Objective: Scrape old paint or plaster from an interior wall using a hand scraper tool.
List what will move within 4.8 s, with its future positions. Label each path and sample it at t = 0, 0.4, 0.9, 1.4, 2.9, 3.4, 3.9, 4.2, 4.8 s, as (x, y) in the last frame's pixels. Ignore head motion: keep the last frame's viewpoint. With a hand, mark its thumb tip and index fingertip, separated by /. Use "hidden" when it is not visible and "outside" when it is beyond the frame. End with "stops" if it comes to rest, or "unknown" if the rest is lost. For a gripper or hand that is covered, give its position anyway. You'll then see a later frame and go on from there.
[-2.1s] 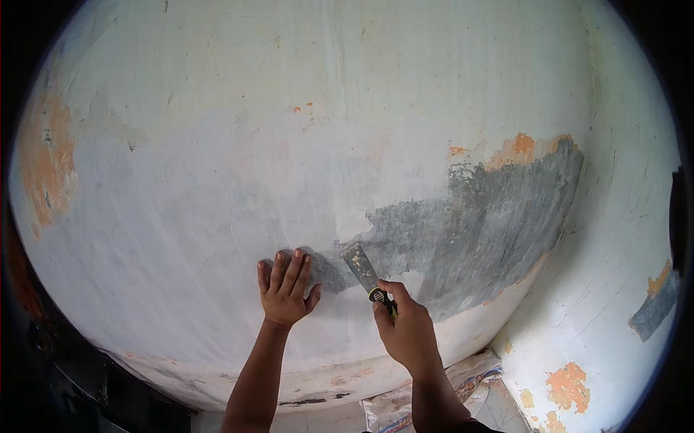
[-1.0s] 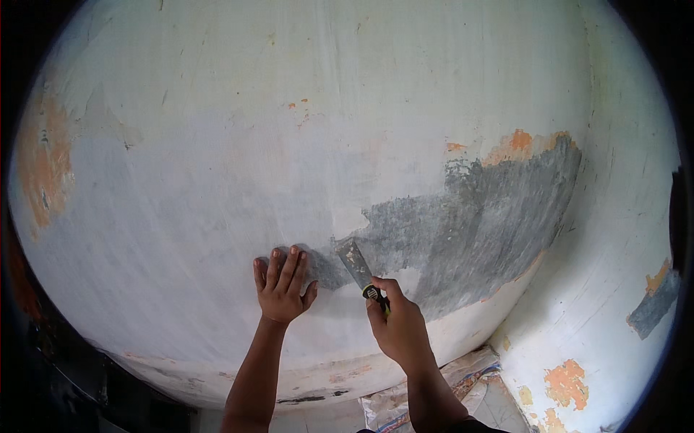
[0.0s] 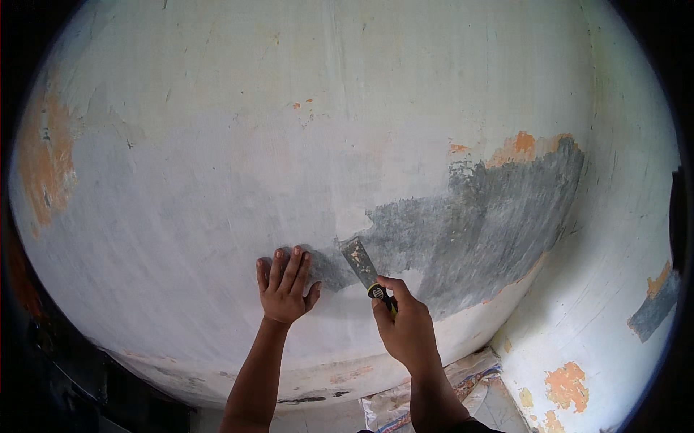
right hand: (376, 300)/(383, 280) (376, 299)/(382, 278) (375, 298)/(382, 279) (378, 293)/(376, 279) (384, 227)/(376, 202) stops

